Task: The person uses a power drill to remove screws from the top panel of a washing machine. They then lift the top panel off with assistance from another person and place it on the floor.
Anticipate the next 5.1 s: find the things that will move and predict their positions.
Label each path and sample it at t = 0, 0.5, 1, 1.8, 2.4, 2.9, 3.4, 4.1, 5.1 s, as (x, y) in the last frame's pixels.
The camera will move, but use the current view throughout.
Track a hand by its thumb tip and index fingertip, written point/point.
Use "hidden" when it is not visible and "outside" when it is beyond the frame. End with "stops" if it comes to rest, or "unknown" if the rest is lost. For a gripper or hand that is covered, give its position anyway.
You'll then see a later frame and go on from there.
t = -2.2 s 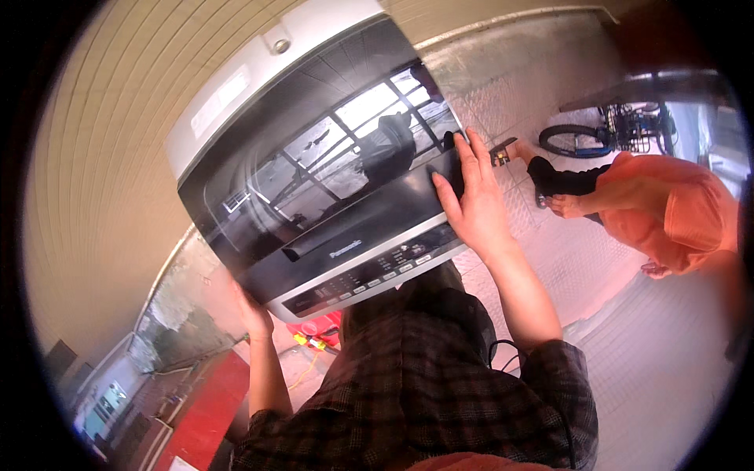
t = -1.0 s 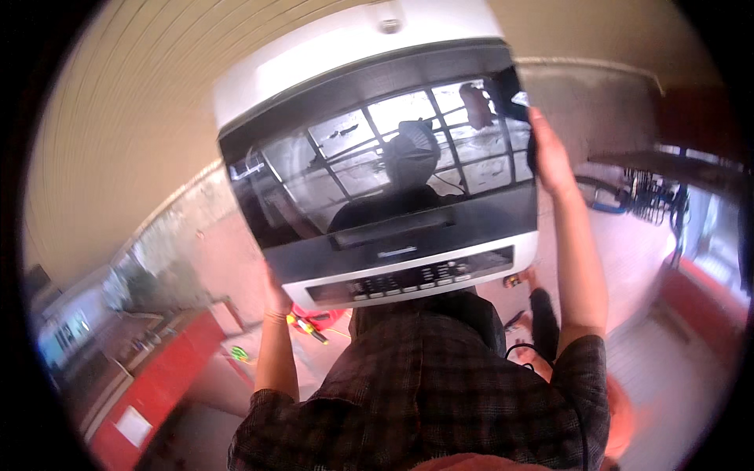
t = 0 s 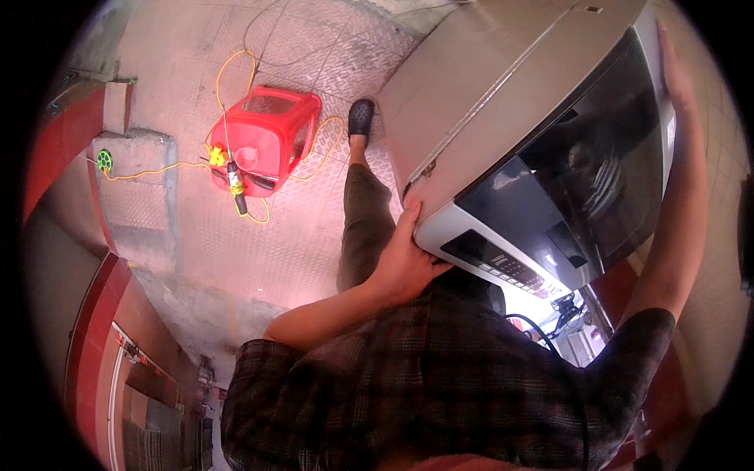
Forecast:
left hand: (410, 202)/(447, 206) (408, 197)/(446, 202) (408, 196)/(442, 202) (385, 93)/(373, 84) (516, 53)/(472, 87) (380, 32)/(361, 47) (387, 97)/(387, 100) (394, 140)/(403, 128) (412, 194)/(403, 138)
right hand: (663, 30)/(658, 24) (664, 34)/(664, 30) (660, 38)/(660, 32) (595, 283)/(588, 264) (560, 278)/(564, 257) (547, 271)/(540, 252) (540, 282)/(543, 266) (533, 283)/(547, 266) (563, 283)/(562, 262)

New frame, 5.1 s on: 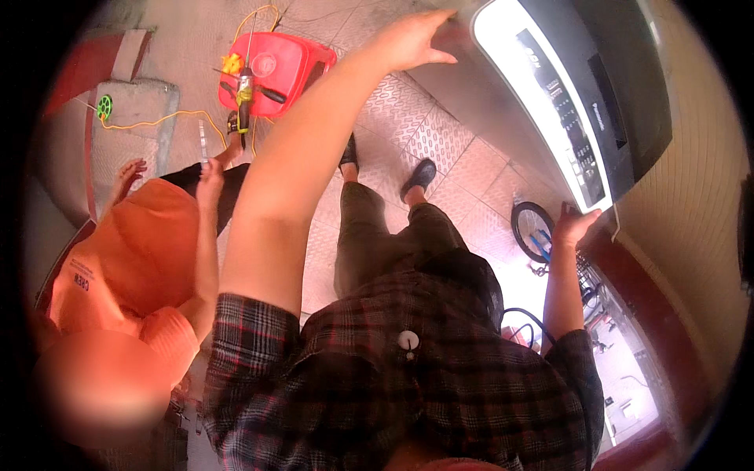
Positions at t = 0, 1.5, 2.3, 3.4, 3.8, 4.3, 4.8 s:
left hand: (458, 62)/(452, 9) (397, 22)/(397, 16) outside outside outside outside outside
right hand: (601, 212)/(592, 199) (584, 224)/(572, 210) (553, 205)/(535, 195) (523, 204)/(494, 189) (526, 199)/(500, 183) (531, 191)/(503, 180) (522, 194)/(506, 175)

